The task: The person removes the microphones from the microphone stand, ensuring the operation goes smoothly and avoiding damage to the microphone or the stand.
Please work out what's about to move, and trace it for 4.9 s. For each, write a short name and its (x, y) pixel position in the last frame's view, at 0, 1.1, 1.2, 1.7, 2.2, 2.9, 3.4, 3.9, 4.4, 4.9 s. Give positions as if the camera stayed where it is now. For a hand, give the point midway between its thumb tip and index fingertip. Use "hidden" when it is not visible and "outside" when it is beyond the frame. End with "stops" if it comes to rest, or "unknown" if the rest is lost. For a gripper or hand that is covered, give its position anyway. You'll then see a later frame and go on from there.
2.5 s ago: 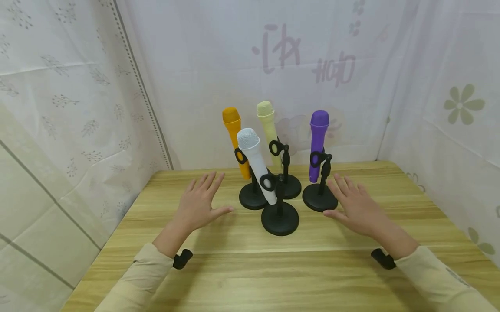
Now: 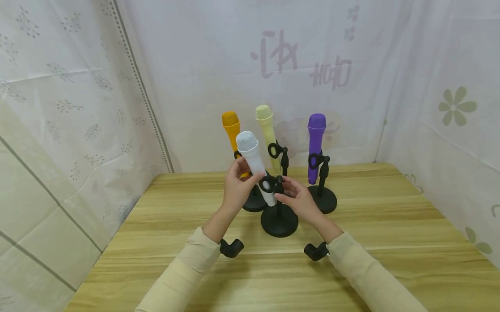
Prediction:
white microphone: (257, 167) (257, 167) (257, 167) (257, 167) (257, 166) (256, 162) (255, 159) (253, 155) (251, 152) (250, 152)
left hand: (251, 165) (252, 164) (252, 164) (252, 163) (252, 163) (251, 159) (250, 156) (248, 152) stops

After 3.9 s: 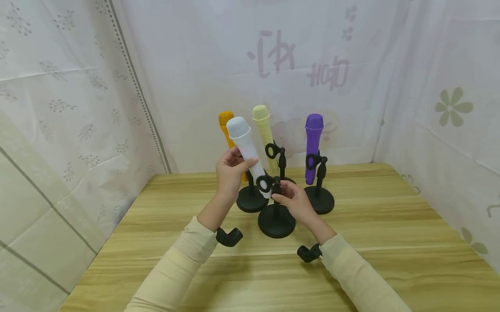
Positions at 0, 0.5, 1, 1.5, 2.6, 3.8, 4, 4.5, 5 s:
white microphone: (250, 156) (248, 153) (247, 152) (247, 151) (243, 146) (227, 140) (221, 138) (206, 135) (204, 149)
left hand: (245, 152) (243, 151) (242, 149) (242, 148) (236, 142) (219, 135) (213, 134) (198, 132) (195, 144)

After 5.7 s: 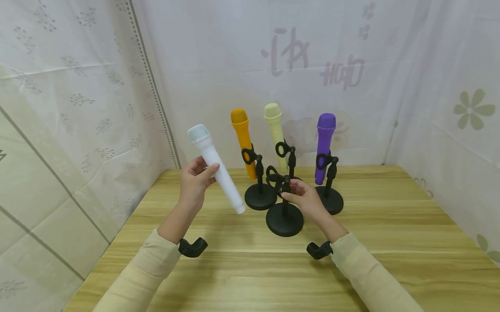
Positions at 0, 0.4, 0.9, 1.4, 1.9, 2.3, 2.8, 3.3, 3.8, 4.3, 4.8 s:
white microphone: (216, 168) (216, 180) (212, 193) (207, 205) (191, 215) (178, 222) (169, 232) (163, 245) (158, 249) (156, 253) (157, 259)
black microphone stand: (284, 205) (285, 206) (285, 206) (284, 206) (272, 203) (260, 200) (246, 197) (233, 193) (222, 188) (216, 183) (215, 184)
left hand: (209, 160) (207, 171) (203, 182) (198, 193) (184, 202) (172, 207) (165, 218) (159, 231) (153, 236) (154, 239) (155, 246)
right hand: (278, 190) (277, 190) (277, 189) (276, 188) (265, 185) (251, 181) (236, 179) (222, 174) (209, 168) (202, 165) (201, 166)

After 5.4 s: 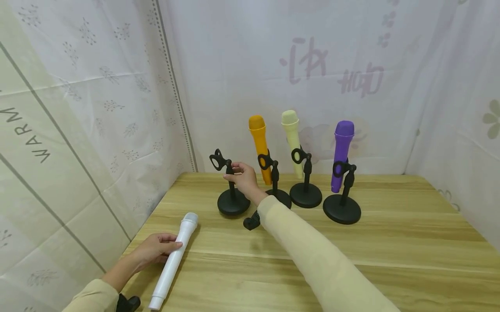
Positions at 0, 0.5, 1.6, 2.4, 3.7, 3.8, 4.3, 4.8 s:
left hand: (174, 244) (175, 244) (177, 244) (176, 243) (174, 240) (174, 239) (172, 228) (180, 210)
right hand: (219, 171) (219, 172) (219, 174) (220, 174) (224, 174) (224, 174) (231, 177) (238, 180)

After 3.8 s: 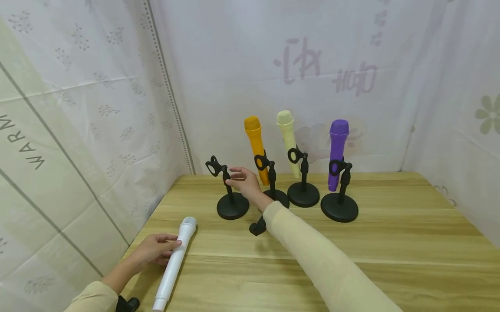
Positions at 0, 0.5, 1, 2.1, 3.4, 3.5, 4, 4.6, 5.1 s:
left hand: (172, 242) (170, 231) (177, 212) (218, 183) (246, 149) (247, 147) (250, 141) stops
right hand: (221, 175) (227, 178) (235, 181) (257, 187) (270, 178) (270, 177) (268, 173) stops

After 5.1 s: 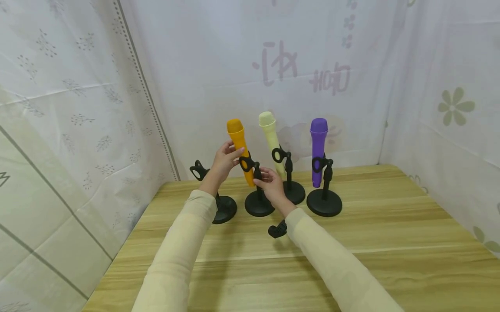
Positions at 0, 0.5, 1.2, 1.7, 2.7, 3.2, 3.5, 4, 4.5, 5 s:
orange microphone: (243, 152) (243, 152) (246, 152) (249, 155) (257, 166) (260, 172) (263, 177) (266, 181) (267, 184) (268, 186)
black microphone stand: (259, 190) (259, 190) (264, 191) (268, 196) (278, 210) (281, 217) (284, 221) (287, 225) (288, 228) (287, 229)
left hand: (235, 143) (236, 143) (239, 144) (243, 146) (251, 158) (254, 164) (257, 169) (261, 174) (261, 177) (263, 180)
right hand: (250, 174) (250, 174) (255, 175) (260, 179) (269, 193) (274, 200) (277, 204) (280, 209) (280, 211) (280, 214)

